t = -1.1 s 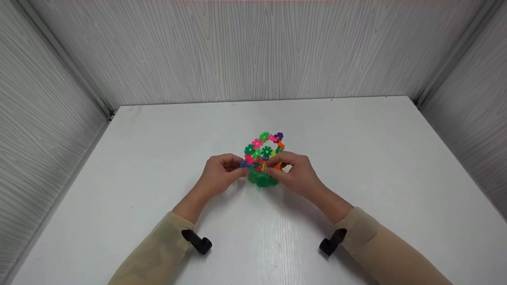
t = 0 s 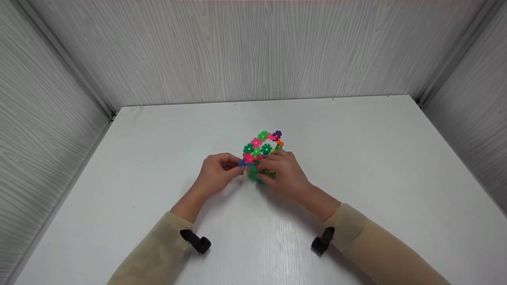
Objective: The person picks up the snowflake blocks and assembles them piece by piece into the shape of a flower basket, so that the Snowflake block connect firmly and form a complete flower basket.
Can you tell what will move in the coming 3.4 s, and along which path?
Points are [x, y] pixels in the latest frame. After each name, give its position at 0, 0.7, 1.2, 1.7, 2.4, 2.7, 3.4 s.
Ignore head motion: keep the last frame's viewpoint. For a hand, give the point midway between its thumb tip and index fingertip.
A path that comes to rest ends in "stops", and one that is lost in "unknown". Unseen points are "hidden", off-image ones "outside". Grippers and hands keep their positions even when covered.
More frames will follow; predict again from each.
blue snowflake block: [243, 164] [247, 165] [249, 165] [249, 164] [252, 163] stops

